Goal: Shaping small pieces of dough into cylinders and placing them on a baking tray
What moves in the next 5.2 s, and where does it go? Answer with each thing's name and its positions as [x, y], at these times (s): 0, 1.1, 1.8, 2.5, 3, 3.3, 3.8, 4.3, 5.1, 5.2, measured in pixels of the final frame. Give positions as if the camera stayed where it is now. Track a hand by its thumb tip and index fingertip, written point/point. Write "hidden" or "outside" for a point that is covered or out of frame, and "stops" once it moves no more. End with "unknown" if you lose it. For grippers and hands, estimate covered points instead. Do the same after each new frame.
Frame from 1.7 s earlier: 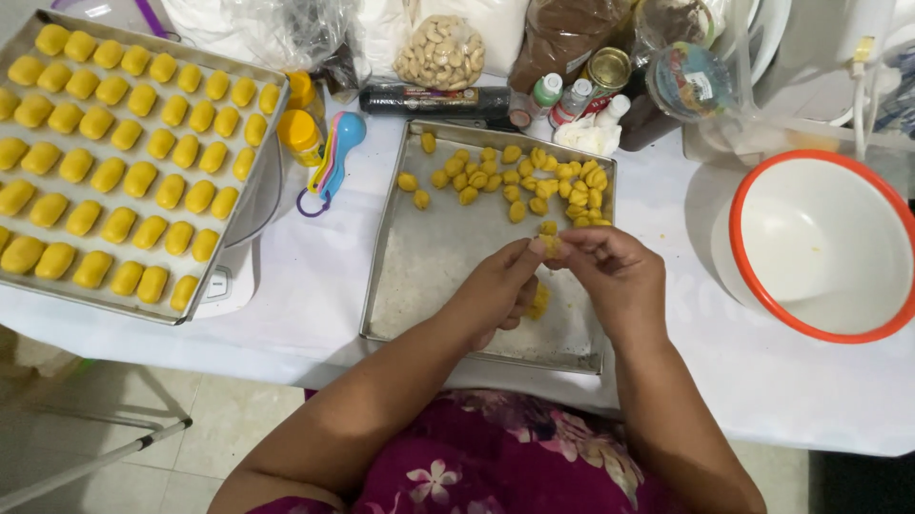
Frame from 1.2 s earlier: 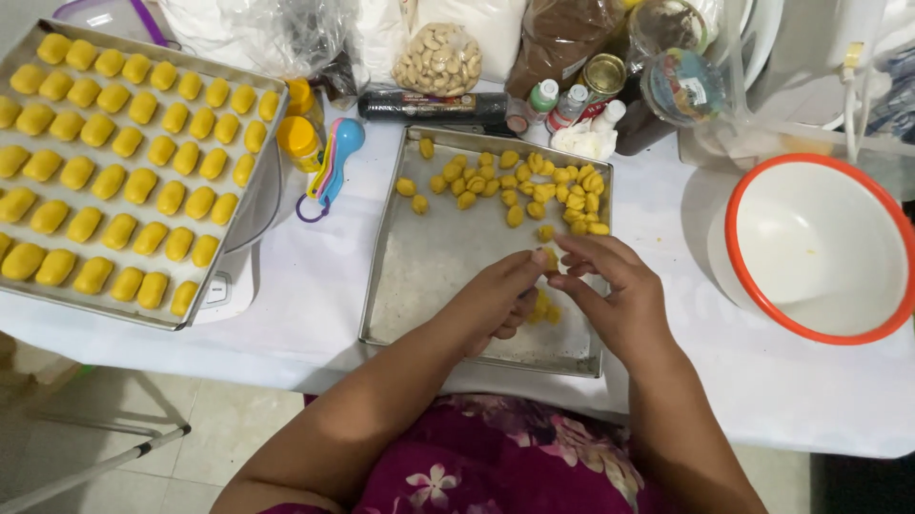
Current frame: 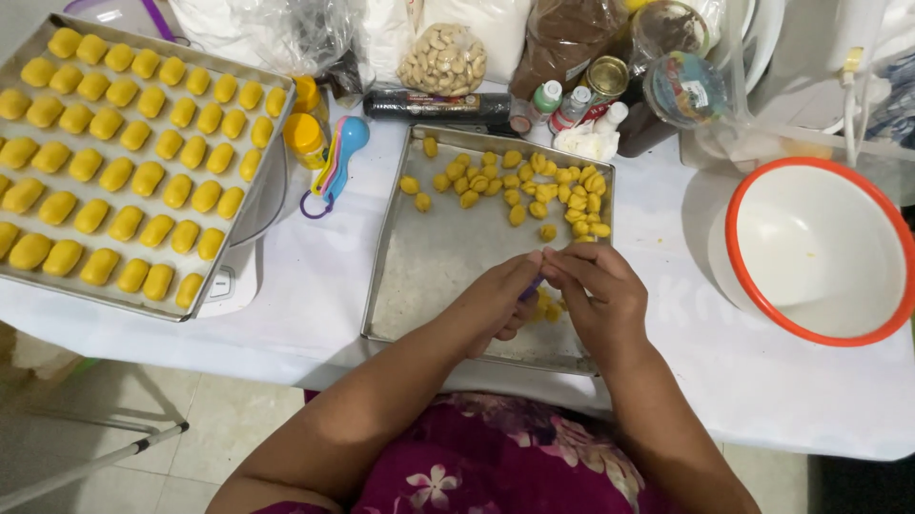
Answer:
purple measuring spoon: [530, 290] [528, 284] [511, 259] [496, 244] [502, 248] [502, 247] [510, 253] [503, 263] [487, 247] [493, 252]
crumbly yellow dough lump: [548, 306] [548, 306] [548, 306] [548, 306] [512, 292] [517, 292] stops
small yellow dough piece: hidden [545, 266] [584, 192] hidden hidden hidden hidden hidden hidden hidden
small yellow dough piece: hidden hidden hidden hidden hidden hidden [545, 247] [527, 238] [496, 223] [504, 229]
left hand: [540, 249]/[551, 276] [532, 239]/[537, 289] [507, 228]/[530, 263] [491, 219]/[520, 250] [497, 226]/[519, 257] [497, 227]/[517, 255] [504, 229]/[524, 254] [506, 230]/[525, 246] [484, 213]/[512, 243] [495, 217]/[517, 248]
right hand: [546, 262]/[547, 252] [553, 260]/[542, 244] [595, 208]/[589, 180] [563, 322]/[548, 313] [543, 314]/[535, 291] [558, 305]/[543, 290] [539, 265]/[537, 230] [518, 244]/[507, 240] [526, 294]/[521, 291] [526, 293]/[522, 277]

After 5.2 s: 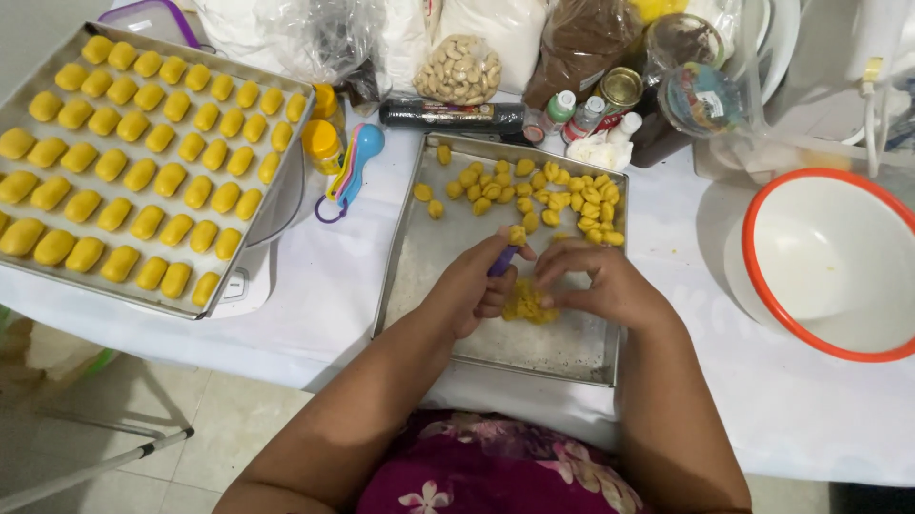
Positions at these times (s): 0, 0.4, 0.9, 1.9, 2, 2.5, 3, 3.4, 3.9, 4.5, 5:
purple measuring spoon: [505, 258] [518, 277] [523, 277] [513, 257] [511, 254] [506, 250] [511, 253] [519, 260] [516, 279] [512, 265] [516, 284]
small yellow dough piece: [516, 236] [526, 245] [539, 258] [571, 214] [574, 196] hidden hidden hidden hidden hidden hidden
small yellow dough piece: hidden hidden hidden hidden hidden hidden hidden [570, 255] [550, 250] [525, 245] [528, 249]
left hand: [508, 223]/[529, 255] [529, 244]/[545, 258] [532, 242]/[546, 268] [506, 227]/[535, 265] [503, 228]/[531, 263] [497, 224]/[530, 258] [504, 228]/[534, 261] [513, 234]/[538, 266] [521, 243]/[538, 265] [509, 233]/[534, 265] [527, 243]/[545, 263]
right hand: [537, 300]/[534, 284] [533, 256]/[534, 245] [537, 255]/[540, 246] [585, 217]/[575, 197] [597, 207]/[598, 168] [547, 305]/[535, 294] [552, 304]/[544, 288] [567, 274]/[569, 240] [534, 255]/[531, 248] [568, 306]/[551, 296] [543, 255]/[534, 248]

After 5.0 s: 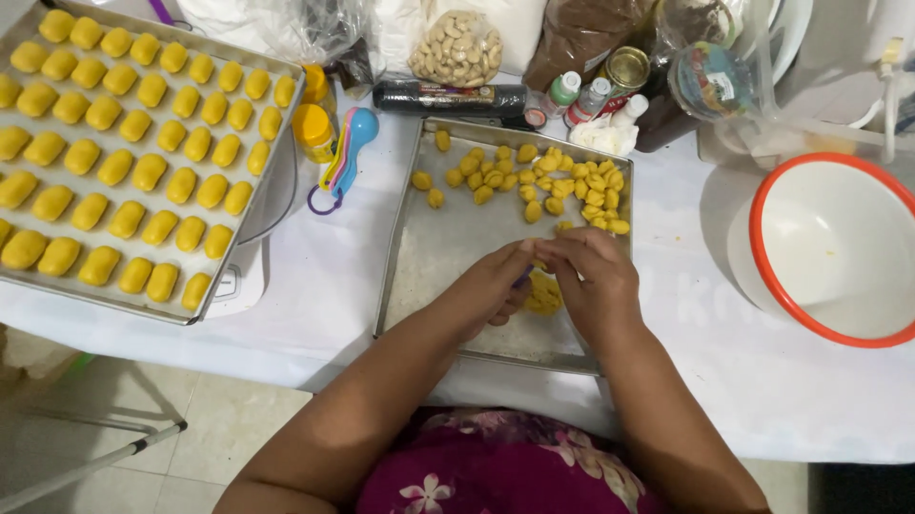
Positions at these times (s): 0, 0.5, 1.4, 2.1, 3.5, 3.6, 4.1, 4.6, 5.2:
purple measuring spoon: [520, 278] [521, 276] [522, 272] [530, 278] [525, 267] [527, 268] [516, 252] [504, 238] [508, 240]
small yellow dough piece: [533, 243] [538, 248] [538, 249] [548, 264] [549, 247] [547, 250] [560, 184] hidden hidden
left hand: [532, 237]/[549, 256] [537, 241]/[548, 265] [525, 235]/[546, 261] [537, 235]/[537, 293] [523, 229]/[531, 277] [530, 224]/[532, 286] [511, 226]/[538, 259] [494, 217]/[527, 245] [503, 219]/[530, 248]
right hand: [549, 249]/[540, 242] [586, 251]/[580, 246] [549, 255]/[545, 226] [552, 240]/[535, 250] [535, 260]/[541, 228] [540, 250]/[535, 227] [617, 205]/[608, 174] [564, 302]/[551, 274] [561, 291]/[553, 277]

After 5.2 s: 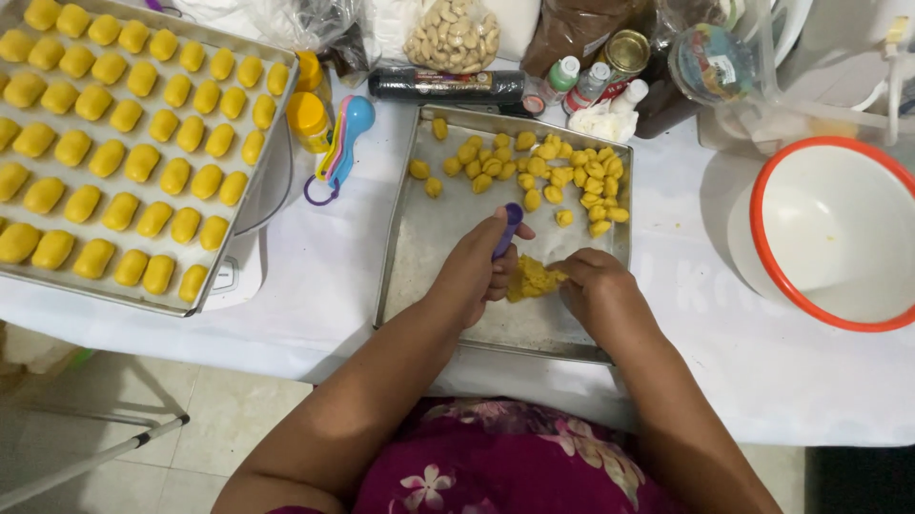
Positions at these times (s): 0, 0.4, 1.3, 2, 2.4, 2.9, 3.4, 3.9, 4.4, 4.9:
purple measuring spoon: [508, 230] [525, 247] hidden [519, 269] [523, 264] [522, 268] [531, 259] [539, 254] [511, 237] [514, 240]
small yellow dough piece: hidden [568, 244] [530, 234] [535, 240] [537, 243] [546, 244] [555, 231] hidden hidden hidden
left hand: [503, 209]/[530, 237] [524, 221]/[541, 254] [539, 234]/[551, 248] [524, 226]/[536, 269] [524, 231]/[528, 262] [526, 219]/[544, 265] [526, 214]/[541, 273] [530, 229]/[544, 269] [499, 209]/[534, 246] [506, 215]/[536, 248]
right hand: [561, 281]/[553, 267] [560, 275]/[563, 224] [545, 245]/[538, 231] [537, 253]/[533, 235] [546, 244]/[546, 232] [528, 251]/[535, 230] [551, 234]/[548, 216] [531, 253]/[528, 242] [543, 294]/[539, 270] [568, 270]/[559, 254]

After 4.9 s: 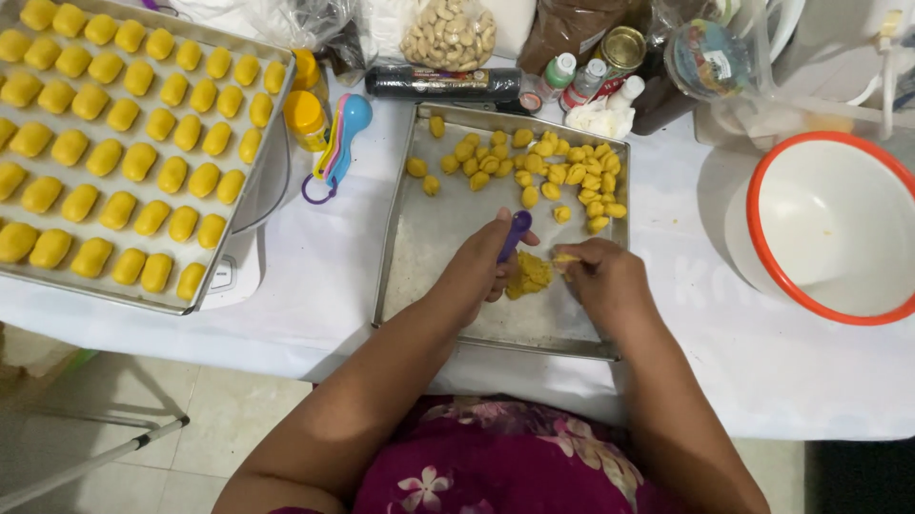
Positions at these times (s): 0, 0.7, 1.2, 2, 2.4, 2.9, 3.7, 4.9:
purple measuring spoon: [513, 236] [519, 270] [518, 266] [518, 260] [524, 262] [527, 253] [497, 225] [503, 226]
small yellow dough piece: [566, 258] [546, 243] [529, 230] [535, 237] [539, 240] [546, 235] hidden hidden
left hand: [505, 211]/[536, 244] [528, 224]/[542, 238] [538, 228]/[547, 243] [520, 220]/[534, 257] [531, 224]/[548, 250] [526, 213]/[544, 261] [487, 201]/[523, 226] [494, 204]/[529, 230]
right hand: [568, 265]/[558, 250] [533, 241]/[529, 229] [542, 241]/[537, 229] [535, 245]/[528, 234] [538, 243]/[545, 228] [548, 229]/[545, 218] [571, 231]/[556, 200] [577, 312]/[562, 288]

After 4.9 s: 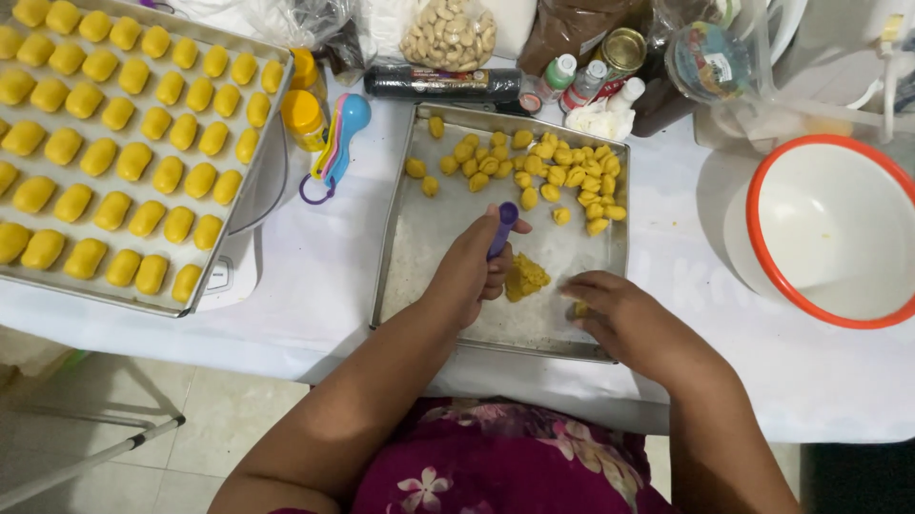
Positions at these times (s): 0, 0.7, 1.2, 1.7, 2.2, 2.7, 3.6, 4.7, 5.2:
purple measuring spoon: [502, 228] [523, 252] [517, 256] [519, 257] [520, 258] [524, 270] [493, 226] [520, 259] [521, 262]
small yellow dough piece: [579, 308] [549, 239] [540, 234] [530, 228] hidden hidden hidden hidden hidden
left hand: [494, 206]/[529, 232] [523, 224]/[540, 251] [521, 221]/[541, 236] [529, 225]/[545, 235] [521, 219]/[537, 257] [521, 220]/[551, 266] [476, 201]/[521, 229] [525, 223]/[542, 241] [526, 226]/[547, 241]
right hand: [576, 315]/[561, 290] [546, 253]/[544, 218] [532, 240]/[525, 228] [540, 233]/[532, 227] [530, 237]/[527, 226] [547, 251]/[537, 246] [538, 288]/[529, 265] [540, 239]/[535, 221] [540, 241]/[543, 229]

